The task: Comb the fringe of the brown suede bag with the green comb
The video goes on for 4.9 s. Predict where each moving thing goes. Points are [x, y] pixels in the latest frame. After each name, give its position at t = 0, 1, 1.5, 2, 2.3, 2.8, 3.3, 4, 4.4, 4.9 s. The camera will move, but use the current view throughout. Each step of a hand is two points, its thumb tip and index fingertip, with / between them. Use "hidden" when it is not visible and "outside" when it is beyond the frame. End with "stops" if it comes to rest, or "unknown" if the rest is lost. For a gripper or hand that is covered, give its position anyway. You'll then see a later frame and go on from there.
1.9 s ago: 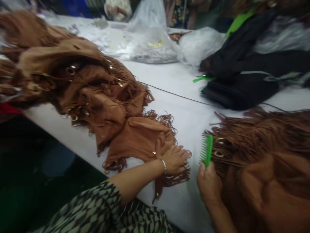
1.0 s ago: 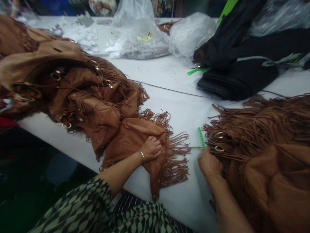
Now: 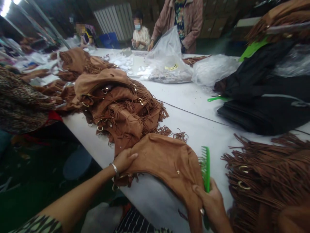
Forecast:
green wide-tooth comb: [206, 172] [170, 194] [196, 183] [205, 195] [214, 206] [175, 143] [207, 125] [193, 131] [186, 131] [208, 129]
brown suede fringed bag: [167, 165] [169, 165] [170, 169] [167, 167] [166, 171] [161, 174] stops
left hand: [137, 154]/[137, 155] [149, 144]/[146, 146] [188, 164]/[188, 155] [180, 164]/[184, 158] [178, 169]/[183, 163] [174, 157]/[174, 147] [172, 155]/[171, 144] stops
right hand: [194, 183]/[198, 174] [169, 210]/[181, 197] [195, 192]/[196, 183] unknown

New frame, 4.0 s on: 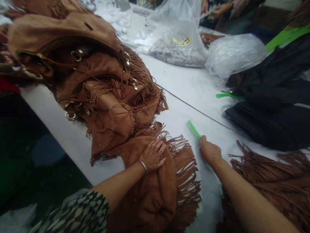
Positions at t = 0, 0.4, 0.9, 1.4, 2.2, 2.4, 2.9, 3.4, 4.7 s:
green wide-tooth comb: [195, 131] [188, 132] [214, 133] [185, 145] [194, 113] [169, 134] [169, 131] hidden [168, 131]
brown suede fringed bag: [153, 181] [153, 182] [152, 180] [154, 201] [156, 193] [157, 194] [156, 193] stops
left hand: [165, 160]/[166, 146] [166, 160]/[166, 145] [166, 161]/[166, 146] [177, 183]/[180, 171] [167, 171]/[166, 158] [167, 170]/[166, 157] [167, 171]/[165, 158] [167, 170]/[165, 159] [167, 155]/[162, 144]
right hand: [208, 144]/[205, 139] [191, 145]/[192, 143] [216, 142]/[217, 144] [190, 156]/[193, 156] [197, 119]/[201, 121] [178, 141]/[178, 140] [181, 135]/[179, 134] unknown

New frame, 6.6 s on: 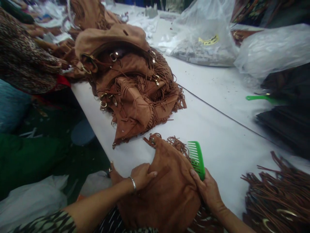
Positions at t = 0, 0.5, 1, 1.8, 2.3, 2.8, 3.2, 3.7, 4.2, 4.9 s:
green wide-tooth comb: [197, 161] [288, 167] [207, 161] [196, 137] [205, 133] [201, 136] [200, 108] [191, 146] [202, 131] [217, 143]
brown suede fringed bag: [162, 191] [212, 194] [151, 185] [154, 187] [154, 189] [160, 183] [164, 194] [165, 195] [165, 203] [161, 200]
left hand: [156, 172]/[150, 173] [206, 150]/[194, 160] [153, 162]/[148, 164] [180, 160]/[182, 153] [179, 161]/[182, 154] [191, 132]/[189, 133] [204, 152]/[200, 149] [176, 162]/[176, 154] [168, 174]/[173, 170] [182, 154]/[177, 155]
right hand: [193, 170]/[193, 169] [262, 171]/[259, 169] [208, 175]/[205, 173] [209, 151]/[205, 147] [220, 144]/[215, 141] [216, 147]/[212, 143] [210, 122]/[210, 120] [205, 159]/[201, 152] [209, 141]/[211, 143] [216, 146]/[217, 151]

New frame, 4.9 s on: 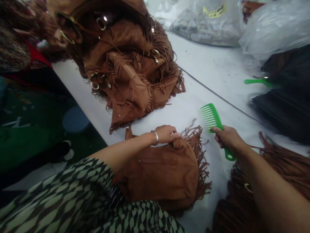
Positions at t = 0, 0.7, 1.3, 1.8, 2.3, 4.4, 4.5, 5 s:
green wide-tooth comb: [215, 124] [207, 147] [213, 150] [209, 147] [217, 142] [295, 89] [275, 90] [184, 141]
brown suede fringed bag: [160, 176] [158, 174] [163, 173] [161, 173] [164, 174] [181, 167] [171, 164] [154, 168]
left hand: [181, 136]/[176, 137] [187, 128]/[182, 130] [197, 118]/[194, 118] [188, 107]/[187, 105] [181, 152]/[183, 144] [199, 121]/[197, 126] [192, 110]/[190, 107] [183, 168]/[185, 157]
right hand: [214, 127]/[213, 132] [198, 149]/[194, 155] [204, 150]/[200, 158] [203, 148]/[199, 155] [211, 146]/[207, 155] [287, 107]/[282, 110] [269, 106]/[268, 111] [192, 153]/[191, 152]

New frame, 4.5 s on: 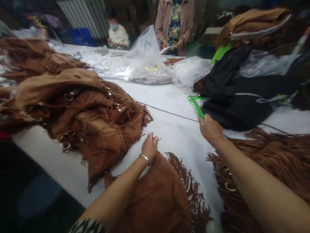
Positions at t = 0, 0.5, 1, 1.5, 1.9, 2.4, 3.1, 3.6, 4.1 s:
green wide-tooth comb: [197, 107] [165, 164] [179, 140] [164, 136] [188, 131] [164, 160] [180, 146] [188, 130] [195, 175]
brown suede fringed bag: [153, 197] [145, 212] [148, 208] [148, 210] [147, 213] [146, 222] [152, 208] [149, 213] [148, 216]
left hand: [157, 136]/[156, 134] [173, 194]/[170, 181] [173, 193]/[167, 182] [173, 193]/[169, 179] [173, 195]/[168, 181] [172, 194]/[167, 183] [178, 155]/[173, 155] [163, 153]/[165, 156] [163, 152]/[163, 151]
right hand: [199, 117]/[202, 120] [174, 173]/[174, 173] [188, 144]/[187, 146] [169, 144]/[171, 145] [190, 140]/[193, 143] [177, 167]/[175, 163] [190, 155]/[188, 154] [190, 141]/[191, 142] [196, 185]/[194, 189]

